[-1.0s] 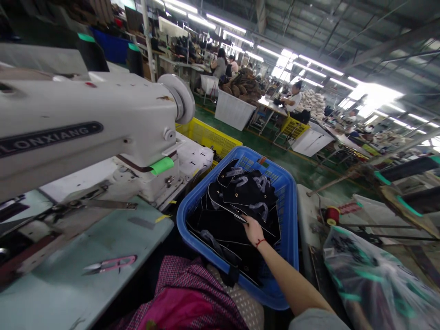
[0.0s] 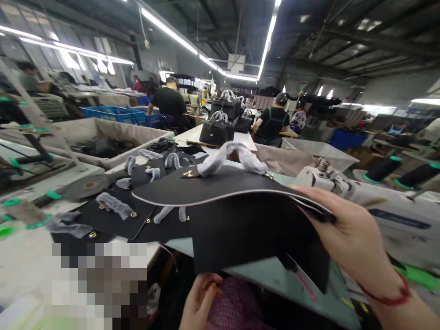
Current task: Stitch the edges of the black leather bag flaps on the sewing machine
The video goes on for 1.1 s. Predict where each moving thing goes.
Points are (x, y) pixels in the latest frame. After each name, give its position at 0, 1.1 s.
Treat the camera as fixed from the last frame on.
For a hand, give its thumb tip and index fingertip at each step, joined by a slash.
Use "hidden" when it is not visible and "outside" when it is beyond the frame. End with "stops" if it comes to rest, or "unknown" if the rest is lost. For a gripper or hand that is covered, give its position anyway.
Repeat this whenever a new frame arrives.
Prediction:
bunch of black leather bag flaps: (247, 211) (215, 176)
left hand: (210, 285)/(212, 269) (188, 205)/(184, 197)
right hand: (310, 209)/(294, 194) (229, 198)/(230, 188)

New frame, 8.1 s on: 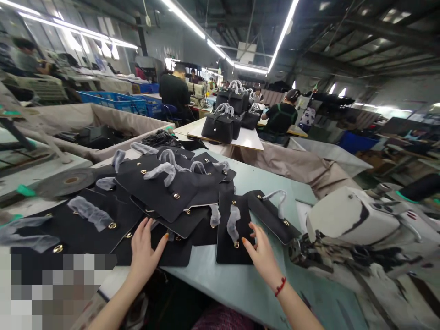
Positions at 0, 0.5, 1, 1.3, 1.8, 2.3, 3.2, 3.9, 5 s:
black leather flap with wrapped handle: (234, 229) (238, 242) (251, 266) (258, 286) (261, 310) (273, 320) (293, 314) outside outside
black leather flap with wrapped handle: (157, 188) (163, 182) (167, 172) (256, 267) stops
left hand: (164, 233)/(152, 217) (179, 191)/(167, 181) (176, 176)/(164, 169) (206, 320)/(216, 307) outside/(207, 327) outside/(243, 303) (256, 319)/(251, 291) outside outside
right hand: (247, 236)/(249, 222) (236, 248)/(231, 248) (251, 295)/(245, 290) (260, 306)/(251, 300) (261, 329)/(252, 319) outside outside outside unknown

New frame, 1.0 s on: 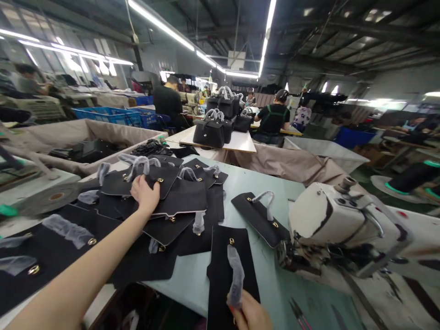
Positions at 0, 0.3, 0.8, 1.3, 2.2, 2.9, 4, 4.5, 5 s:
black leather flap with wrapped handle: (232, 275) (236, 296) (236, 324) outside (272, 327) outside outside outside outside
black leather flap with wrapped handle: (137, 182) (148, 244) stops
left hand: (157, 185)/(145, 178) outside/(193, 324) outside outside/(227, 317) outside/(235, 303) outside outside (241, 319)/(245, 324) outside
right hand: (234, 307)/(228, 302) (241, 320)/(234, 312) outside outside outside outside unknown

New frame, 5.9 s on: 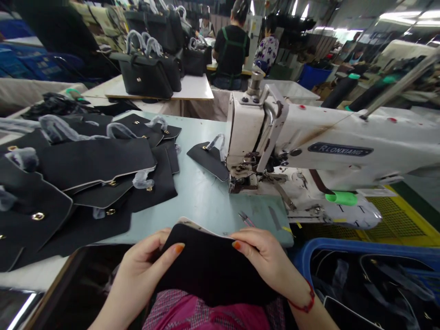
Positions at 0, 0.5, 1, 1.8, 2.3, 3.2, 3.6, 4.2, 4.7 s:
black leather flap with wrapped handle: (210, 266) (200, 255) (197, 252) (197, 252) (196, 253) (184, 256) (191, 249) (200, 242) (207, 164)
left hand: (178, 247)/(175, 254) (181, 256)/(179, 259) (190, 254)/(189, 258) (189, 250)/(187, 263) (192, 254)/(190, 264) (160, 249)/(164, 253) unknown
right hand: (233, 242)/(226, 245) (218, 244)/(208, 247) (209, 240)/(199, 242) (203, 238)/(193, 237) (200, 239)/(191, 244) (202, 251)/(199, 260) (226, 245)/(218, 228) (213, 268)/(201, 264) (224, 194)/(222, 206)

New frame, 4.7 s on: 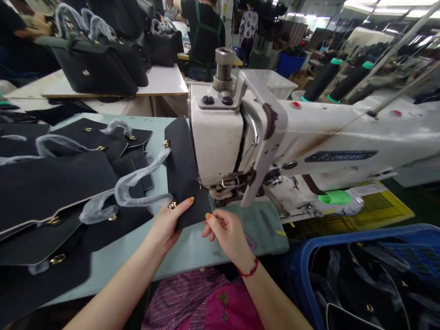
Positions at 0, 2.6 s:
right hand: (208, 215)/(206, 230) (207, 199)/(200, 214)

